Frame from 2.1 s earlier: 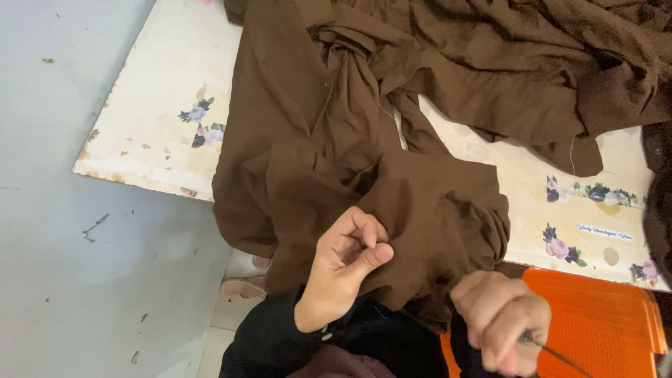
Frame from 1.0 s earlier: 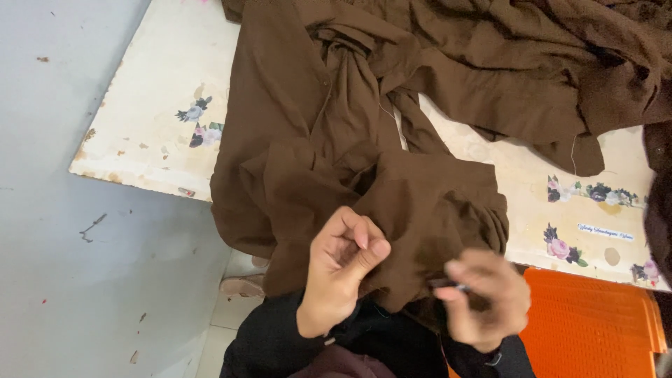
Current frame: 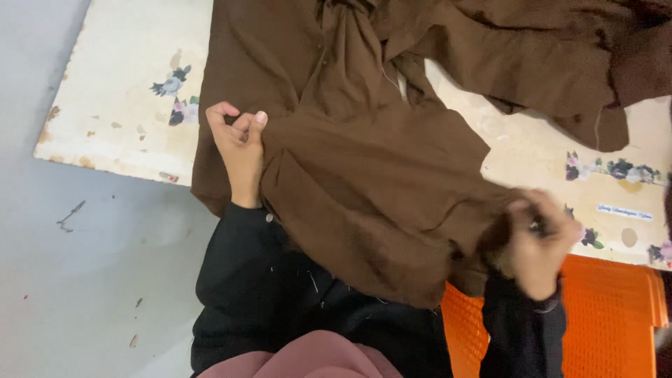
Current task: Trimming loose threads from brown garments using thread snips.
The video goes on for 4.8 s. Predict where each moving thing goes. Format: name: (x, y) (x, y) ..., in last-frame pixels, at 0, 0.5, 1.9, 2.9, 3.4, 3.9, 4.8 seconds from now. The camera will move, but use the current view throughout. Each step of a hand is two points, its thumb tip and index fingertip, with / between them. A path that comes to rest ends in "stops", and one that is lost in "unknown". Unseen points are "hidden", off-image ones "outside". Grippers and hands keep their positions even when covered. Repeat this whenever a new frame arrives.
thread snips: (537, 223) (543, 148) (543, 160) (438, 252) hidden hidden (467, 94)
brown garment: (352, 168) (358, 163) (360, 159) (334, 219) (388, 236) hidden hidden
brown garment: (546, 47) (546, 47) (546, 47) (546, 47) (546, 47) (546, 47) outside
left hand: (260, 113)/(237, 118) (265, 114)/(243, 119) (462, 248)/(439, 265) (403, 258)/(395, 254) (475, 346)/(512, 301) (441, 203)/(445, 155) (363, 32)/(369, 29)
right hand: (516, 213)/(502, 201) (517, 128)/(505, 149) (520, 149)/(510, 157) (408, 277)/(406, 212) (476, 260)/(483, 258) unknown

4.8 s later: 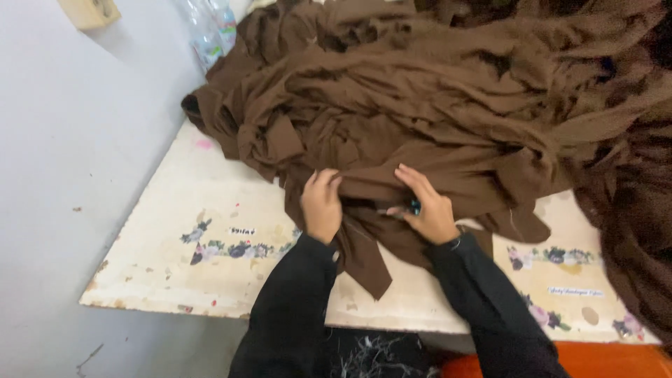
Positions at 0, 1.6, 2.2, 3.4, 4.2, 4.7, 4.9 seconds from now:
thread snips: (407, 208) hidden (475, 265) (509, 189) (407, 236) (381, 159) (374, 142)
brown garment: (394, 131) (396, 163) (370, 166) (360, 135) (365, 155) (360, 150) (361, 157)
left hand: (332, 178)/(336, 175) (251, 123)/(237, 94) (244, 262)/(245, 237) (253, 266)/(242, 244) (341, 234)/(317, 194) (338, 146)/(318, 137) (335, 131)/(316, 114)

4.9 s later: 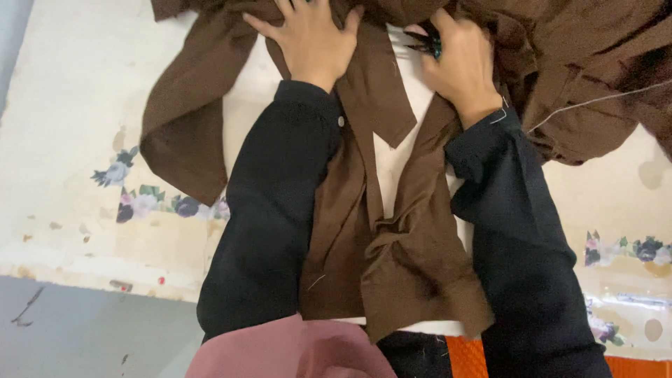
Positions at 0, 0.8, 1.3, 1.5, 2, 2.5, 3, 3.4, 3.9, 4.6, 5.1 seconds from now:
thread snips: (425, 43) (417, 53) (434, 159) (442, 213) outside outside outside outside outside outside outside
brown garment: (394, 63) (392, 66) (376, 201) (382, 219) (382, 248) (395, 264) (420, 338) (424, 339) (426, 352) (432, 334) (433, 251)
left hand: (358, 9)/outside outside/(432, 326) (420, 321)/(401, 303) (416, 330)/(405, 320) (364, 375)/(366, 347) outside outside outside outside outside outside
right hand: (425, 49)/(437, 39) (424, 67)/(433, 55) (451, 158)/(442, 145) (476, 177)/(469, 172) (440, 365)/(438, 325) outside outside outside outside outside outside

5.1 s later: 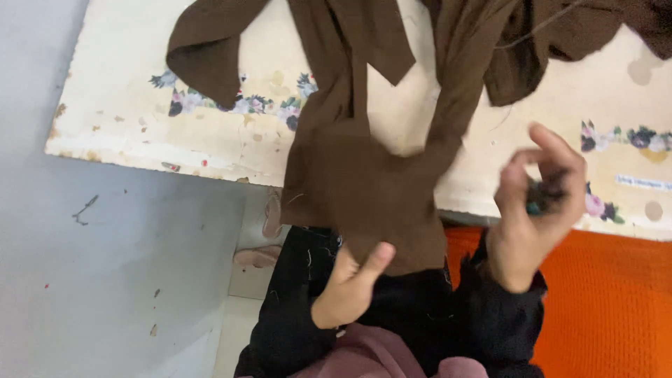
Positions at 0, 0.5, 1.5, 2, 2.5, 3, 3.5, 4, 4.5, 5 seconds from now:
thread snips: (544, 195) (466, 246) (444, 266) (500, 287) (532, 257) (538, 264) (516, 232) (481, 220) (512, 229) (541, 247)
brown garment: (436, 79) (425, 88) (427, 89) (436, 80) (435, 83) (444, 87) (439, 81) (440, 80) (442, 80) (443, 73)
left hand: (392, 251)/(397, 233) (335, 239)/(332, 201) (319, 231)/(333, 197) (413, 257)/(419, 262) (370, 263)/(375, 266) (429, 256)/(422, 225) (424, 270)/(433, 272) (433, 269)/(452, 266) (390, 288)/(428, 211) (393, 241)/(368, 184)
right hand: (506, 160)/(524, 142) (449, 231)/(440, 255) (437, 275)/(435, 255) (463, 306)/(497, 246) (520, 238)/(497, 248) (503, 253)/(495, 269) (496, 215)/(485, 217) (487, 211)/(460, 206) (494, 216)/(451, 208) (495, 271)/(483, 218)

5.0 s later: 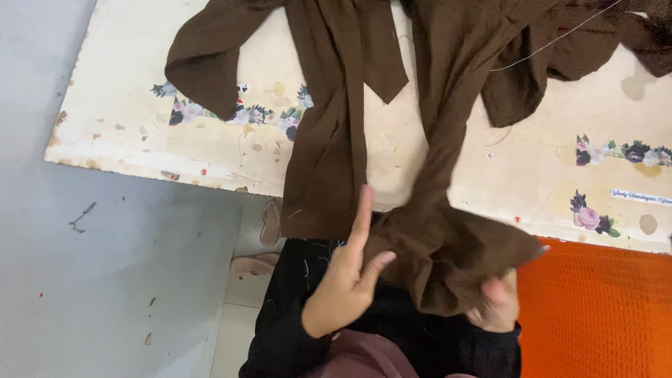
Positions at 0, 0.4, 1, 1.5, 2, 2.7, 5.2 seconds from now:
thread snips: (533, 253) (522, 260) (431, 282) (451, 329) (462, 319) (521, 290) (525, 331)
brown garment: (436, 84) (440, 78) (431, 70) (432, 81) (436, 80) (426, 69) (403, 59)
left hand: (389, 249)/(364, 192) (353, 239)/(336, 243) (387, 256)/(393, 256) (363, 264)/(371, 276) (364, 291)/(358, 300) (419, 332)/(421, 307) (350, 253)/(348, 205)
right hand: (489, 278)/(477, 225) (488, 232)/(502, 235) (402, 251)/(399, 240) (429, 296)/(425, 281) (435, 293)/(452, 303) (487, 253)/(489, 249) (488, 300)/(501, 297)

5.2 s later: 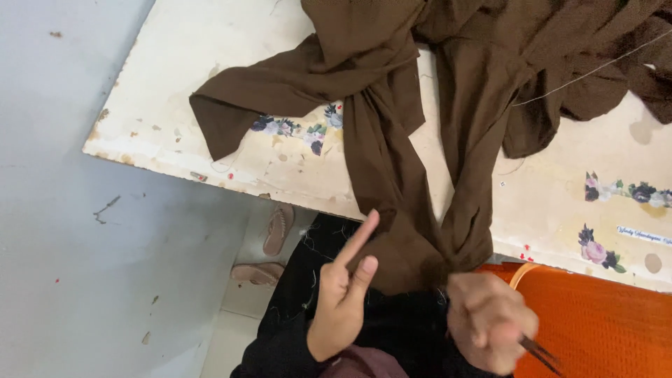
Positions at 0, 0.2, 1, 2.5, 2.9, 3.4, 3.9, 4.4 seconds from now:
thread snips: (533, 351) (417, 298) (571, 293) (518, 334) (501, 259) (426, 292) (529, 209) (529, 209)
brown garment: (436, 84) (442, 85) (446, 86) (446, 90) (450, 86) (446, 79) (445, 78) (459, 82)
left hand: (372, 258)/(370, 214) (378, 278)/(378, 208) (403, 253)/(391, 264) (374, 252)/(377, 279) (375, 277)/(379, 280) (422, 310)/(425, 286) (396, 282)/(392, 290) (423, 294)/(431, 297)
right hand: (498, 317)/(510, 317) (381, 313)/(405, 249) (522, 246)/(520, 245) (479, 302)/(470, 307) (474, 239)/(504, 210) (397, 271)/(392, 248) (471, 224)/(529, 187) (528, 215)/(521, 221)

